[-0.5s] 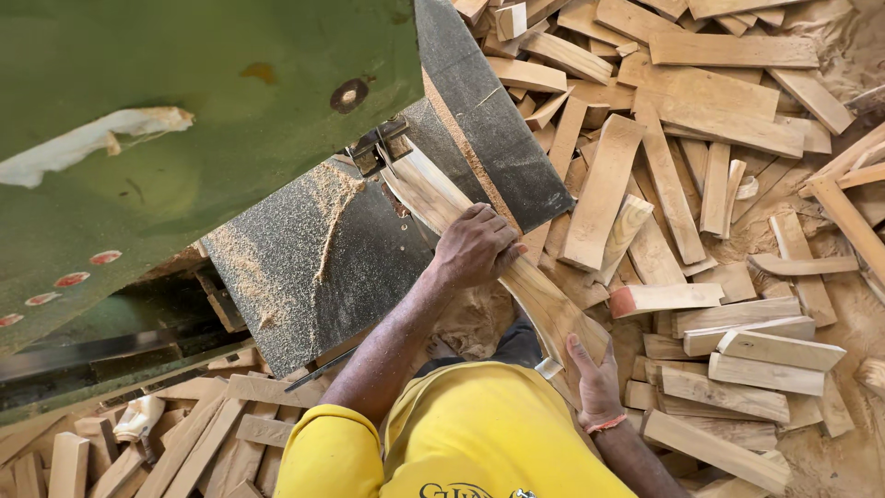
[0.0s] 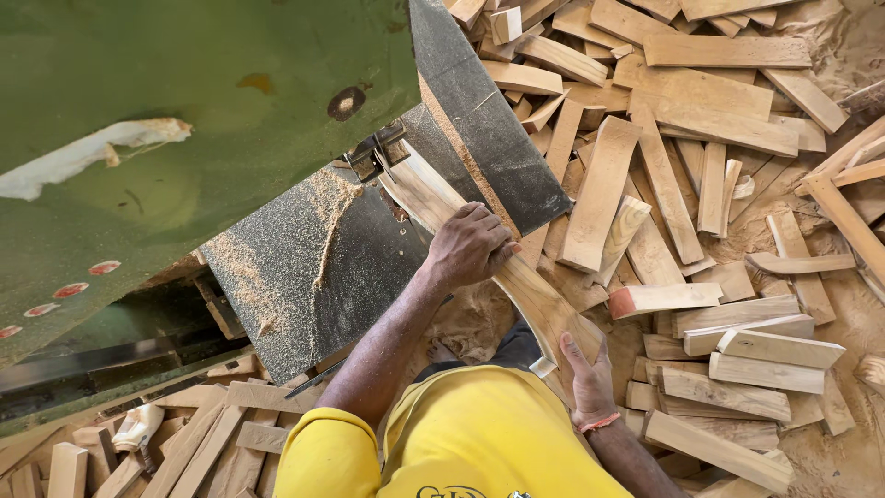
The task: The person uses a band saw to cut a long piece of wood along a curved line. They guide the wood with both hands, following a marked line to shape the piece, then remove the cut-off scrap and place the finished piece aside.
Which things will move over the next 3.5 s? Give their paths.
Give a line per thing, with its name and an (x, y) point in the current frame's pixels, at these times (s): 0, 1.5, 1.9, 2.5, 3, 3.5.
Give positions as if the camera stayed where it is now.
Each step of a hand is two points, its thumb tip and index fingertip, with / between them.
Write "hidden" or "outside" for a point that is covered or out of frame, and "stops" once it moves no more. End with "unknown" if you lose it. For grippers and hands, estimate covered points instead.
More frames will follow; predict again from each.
long curved wooden plank: (512, 271) (468, 226) (465, 222) (462, 218) (470, 235) (469, 233)
left hand: (519, 245)/(503, 241) (539, 274)/(507, 272) (535, 269)/(504, 267) (528, 266)/(502, 263) (544, 302)/(508, 286) (538, 296)/(504, 284)
right hand: (567, 337)/(574, 320) (544, 329)/(553, 315) (541, 326)/(550, 311) (532, 322)/(542, 308) (526, 319)/(536, 306) (516, 323)/(527, 306)

